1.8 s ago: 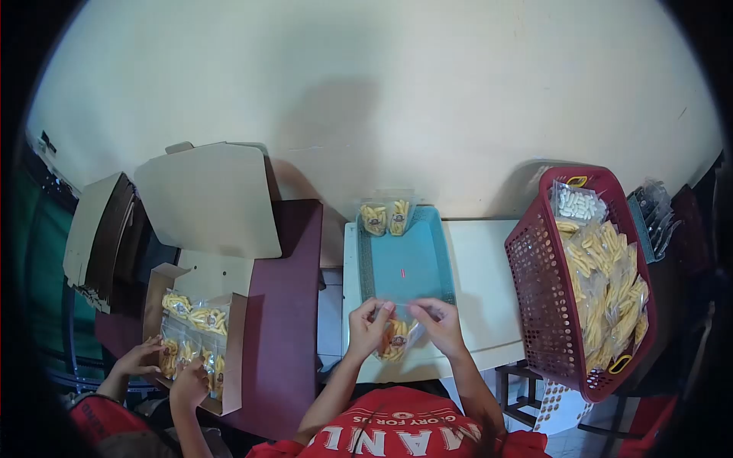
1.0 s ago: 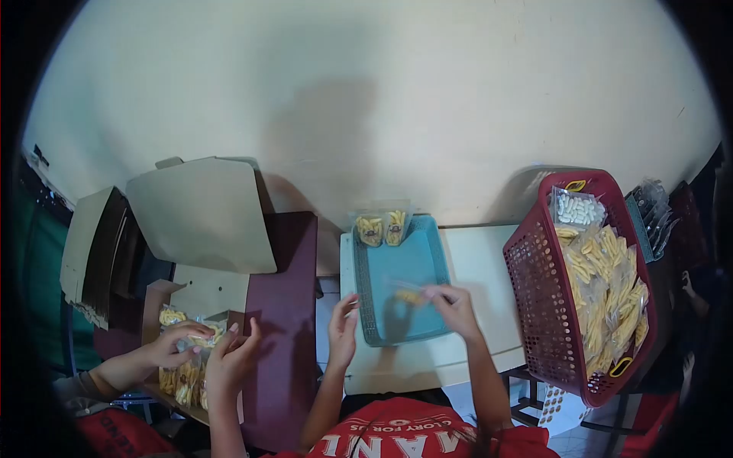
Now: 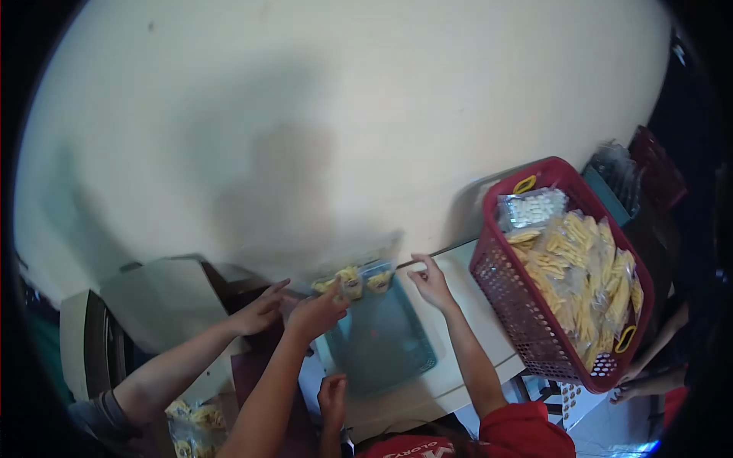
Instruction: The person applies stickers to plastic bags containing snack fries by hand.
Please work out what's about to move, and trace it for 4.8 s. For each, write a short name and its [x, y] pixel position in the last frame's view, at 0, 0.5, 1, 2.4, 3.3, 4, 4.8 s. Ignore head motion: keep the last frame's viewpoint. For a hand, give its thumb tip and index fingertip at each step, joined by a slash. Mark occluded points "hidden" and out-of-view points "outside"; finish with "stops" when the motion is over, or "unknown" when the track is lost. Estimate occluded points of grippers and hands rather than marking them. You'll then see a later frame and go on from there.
teal basket of dark snack packets: [614, 183] [614, 183] [614, 183] [616, 189] [629, 227] [634, 227] [619, 200]
left hand: [339, 383]/[341, 378] [502, 374]/[494, 381] [649, 349]/[643, 357] [649, 307]/[648, 307] [667, 309]/[665, 313] [663, 322]/[660, 323] [629, 332]/[627, 335]
right hand: [410, 272]/[415, 256] [620, 393]/[623, 379] [662, 365]/[663, 355] [629, 219]/[630, 220] [648, 259]/[647, 264] [651, 263]/[646, 265] [640, 242]/[635, 244]

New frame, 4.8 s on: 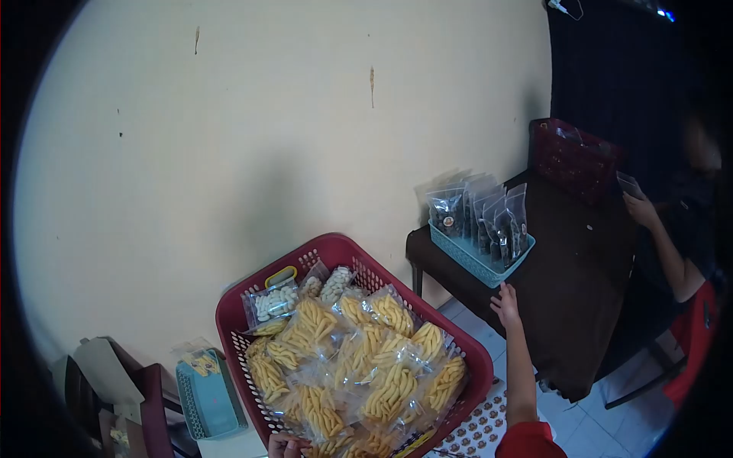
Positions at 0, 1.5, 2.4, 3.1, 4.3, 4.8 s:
clear bag of snack fries: hidden [361, 433] outside outside outside outside
left hand: [290, 441]/[293, 444] [353, 446]/[353, 427] outside outside outside outside
right hand: [503, 284]/[507, 284] outside outside outside outside outside

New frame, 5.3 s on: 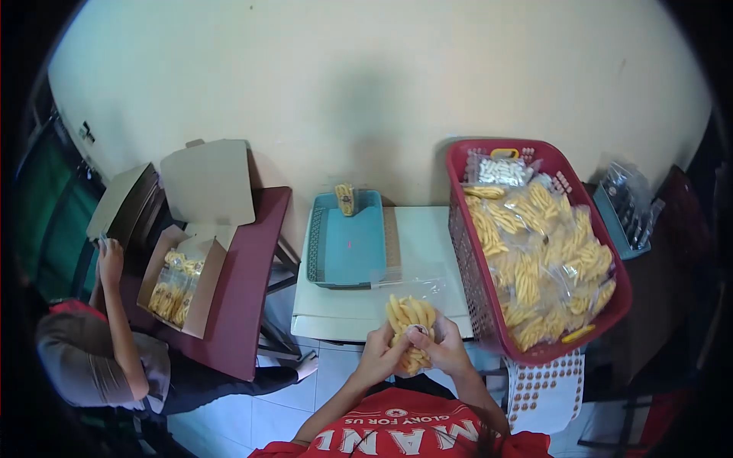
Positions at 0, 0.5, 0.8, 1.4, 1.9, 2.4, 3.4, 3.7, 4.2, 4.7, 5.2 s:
clear bag of snack fries: [410, 323] [370, 290] [346, 264] [322, 242] [319, 222] [333, 201] [298, 239] [311, 235] [361, 196] [360, 215] [353, 235]
round logo sticker: [415, 333] [375, 301] [352, 268] [321, 246] [320, 225] [313, 230] [296, 241] [308, 242] [360, 199] hidden hidden
left hand: [410, 332]/[410, 322] [366, 296]/[369, 292] [339, 263]/[348, 266] [314, 239]/[319, 243] [305, 241]/[289, 225] [259, 256]/[245, 247] [291, 209]/[300, 215] [302, 229]/[303, 223] [326, 256]/[319, 246] [339, 257]/[333, 245] [327, 265]/[320, 257]
right hand: [411, 335]/[413, 310] [377, 292]/[375, 289] [348, 272]/[347, 263] [322, 241]/[322, 237] [321, 224]/[321, 223] [331, 203]/[339, 197] [308, 210]/[307, 217] [326, 219]/[327, 222] [371, 183]/[374, 185] [374, 219]/[383, 202] [365, 249]/[355, 237]

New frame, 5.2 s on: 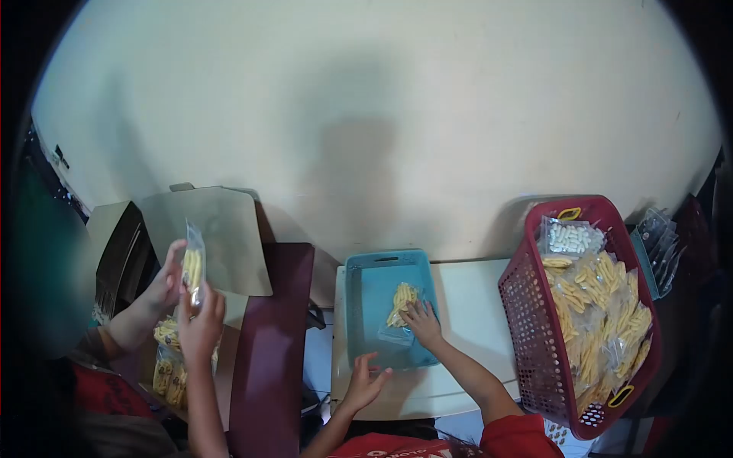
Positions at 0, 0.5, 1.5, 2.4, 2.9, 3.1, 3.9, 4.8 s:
clear bag of snack fries: [401, 310] [372, 275] [365, 262] [375, 267] stops
clear bag of snack fries: hidden hidden hidden [615, 361] [597, 353] [606, 356] hidden hidden
left hand: [389, 371]/[374, 355] [347, 366]/[341, 358] [313, 365]/[314, 358] [453, 345]/[448, 329] [543, 398]/[539, 382] [587, 396]/[593, 382] [610, 386]/[605, 385] [597, 430]/[595, 431]
right hand: [414, 324]/[402, 311] [391, 278]/[388, 272] [372, 270]/[379, 259] [555, 406]/[560, 396] [580, 381]/[601, 356] [590, 383]/[610, 357] unknown

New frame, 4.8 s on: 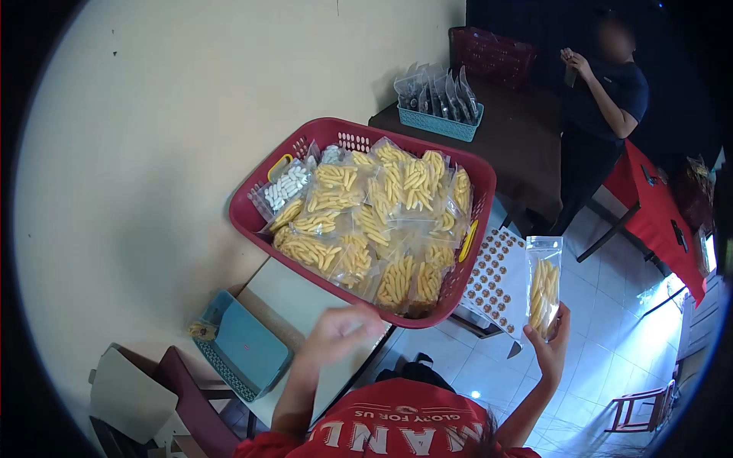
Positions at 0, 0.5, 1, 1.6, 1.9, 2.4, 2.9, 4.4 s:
clear bag of snack fries: [543, 289] [483, 282] [425, 320] [458, 314] [458, 323] [458, 362] [478, 348] [504, 278]
left hand: [378, 331]/[380, 331] [399, 358]/[394, 357] [416, 362]/[413, 325] [460, 340]/[448, 311] [465, 338]/[443, 321] [469, 367]/[443, 358] [490, 353]/[465, 344] [505, 293]/[494, 289]
right hand: [528, 328]/[555, 303] [472, 334]/[508, 295] [416, 372]/[456, 329] [463, 339]/[465, 313] [470, 330]/[470, 321] [468, 350]/[469, 347] [488, 336]/[485, 335] [505, 300]/[510, 291]

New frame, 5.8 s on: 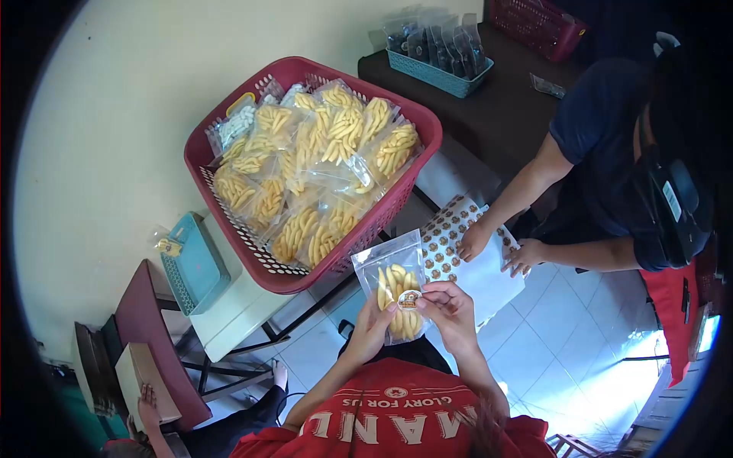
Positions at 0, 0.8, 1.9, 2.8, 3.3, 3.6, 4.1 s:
clear bag of snack fries: [394, 291] [375, 313] [200, 330] [178, 228] stops
round logo sticker: [408, 300] [383, 324] [210, 335] [182, 232] hidden hidden hidden
left hand: [394, 304]/[391, 282] [381, 325]/[377, 306] [207, 337]/[207, 326] [163, 336]/[153, 336] [189, 308]/[195, 298] [277, 320]/[286, 323] [407, 302]/[409, 304]
right hand: [421, 306]/[424, 289] [383, 324]/[386, 305] [210, 336]/[211, 325] [185, 229]/[186, 223] [234, 263]/[240, 250] [356, 304]/[363, 300] [460, 323]/[471, 333]

